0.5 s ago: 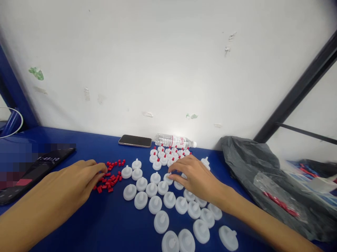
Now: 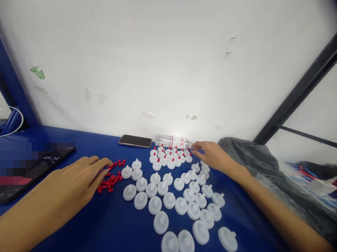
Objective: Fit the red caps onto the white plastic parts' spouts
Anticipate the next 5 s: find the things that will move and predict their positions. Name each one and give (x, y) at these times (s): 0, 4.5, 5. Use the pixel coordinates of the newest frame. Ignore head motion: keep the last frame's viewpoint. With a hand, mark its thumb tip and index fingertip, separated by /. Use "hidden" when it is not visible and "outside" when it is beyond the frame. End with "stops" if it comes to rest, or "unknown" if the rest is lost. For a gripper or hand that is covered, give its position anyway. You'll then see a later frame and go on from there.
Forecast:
white plastic spouted part: (196, 150) (189, 151) (186, 153)
left hand: (97, 171)/(109, 164) (84, 175)/(92, 182) unknown
right hand: (192, 151)/(191, 148) (186, 151)/(185, 150) (184, 155)/(178, 148)

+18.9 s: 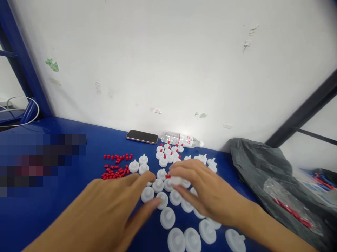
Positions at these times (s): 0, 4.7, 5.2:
white plastic spouted part: (178, 181) (180, 162) (177, 162)
right hand: (177, 184)/(170, 174) (181, 160)/(181, 159) (183, 150)/(179, 149)

